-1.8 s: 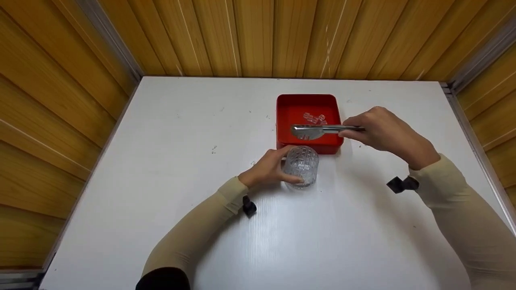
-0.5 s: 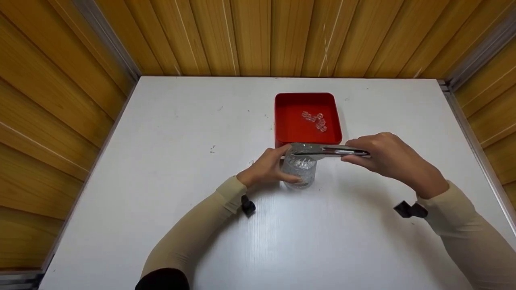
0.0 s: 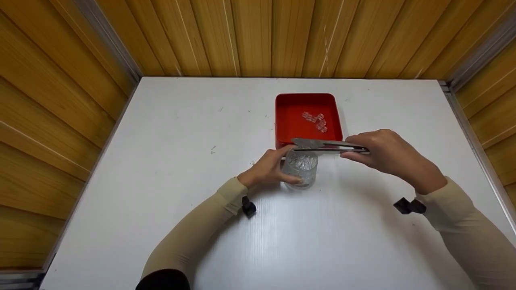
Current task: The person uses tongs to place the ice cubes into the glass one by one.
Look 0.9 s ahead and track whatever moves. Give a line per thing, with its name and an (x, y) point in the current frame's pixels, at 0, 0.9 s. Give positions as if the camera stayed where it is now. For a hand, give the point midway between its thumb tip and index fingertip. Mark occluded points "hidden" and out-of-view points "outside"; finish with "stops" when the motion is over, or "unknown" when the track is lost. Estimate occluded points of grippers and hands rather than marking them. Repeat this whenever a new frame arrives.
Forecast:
metal tongs: (327, 146) (329, 114)
right hand: (348, 158) (347, 126)

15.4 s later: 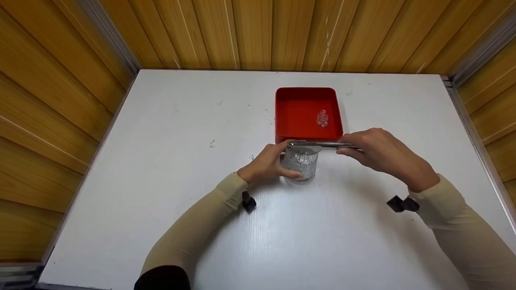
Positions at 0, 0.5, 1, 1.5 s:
metal tongs: (325, 145) (325, 142) (330, 132) (331, 119)
right hand: (342, 154) (343, 155) (345, 144) (346, 128)

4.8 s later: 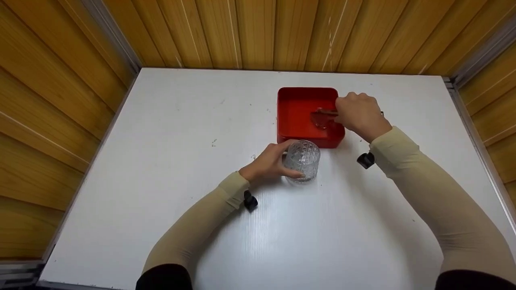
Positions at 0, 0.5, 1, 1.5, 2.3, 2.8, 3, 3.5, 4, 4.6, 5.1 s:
metal tongs: (332, 114) (329, 109) (327, 109) (325, 112) (328, 115) (333, 111) (337, 110) (345, 114) (348, 133) (348, 139) (346, 138)
clear ice cube: hidden (306, 116) (304, 119) (304, 119) (306, 120) (305, 118) (305, 119) (304, 119) (305, 140) hidden hidden
right hand: (342, 118) (338, 114) (337, 115) (335, 116) (334, 121) (341, 120) (345, 119) (356, 122) (358, 140) (356, 147) (353, 146)

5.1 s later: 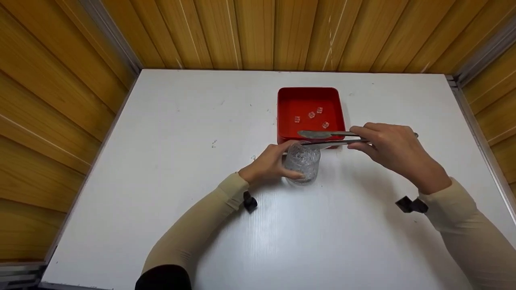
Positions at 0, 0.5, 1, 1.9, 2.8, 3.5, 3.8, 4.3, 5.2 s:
metal tongs: (346, 138) (345, 123) (346, 107) (344, 99) (343, 102) (343, 102) (344, 102) (346, 101) (348, 115)
right hand: (353, 146) (354, 132) (355, 116) (352, 108) (350, 109) (351, 111) (351, 110) (352, 110) (356, 123)

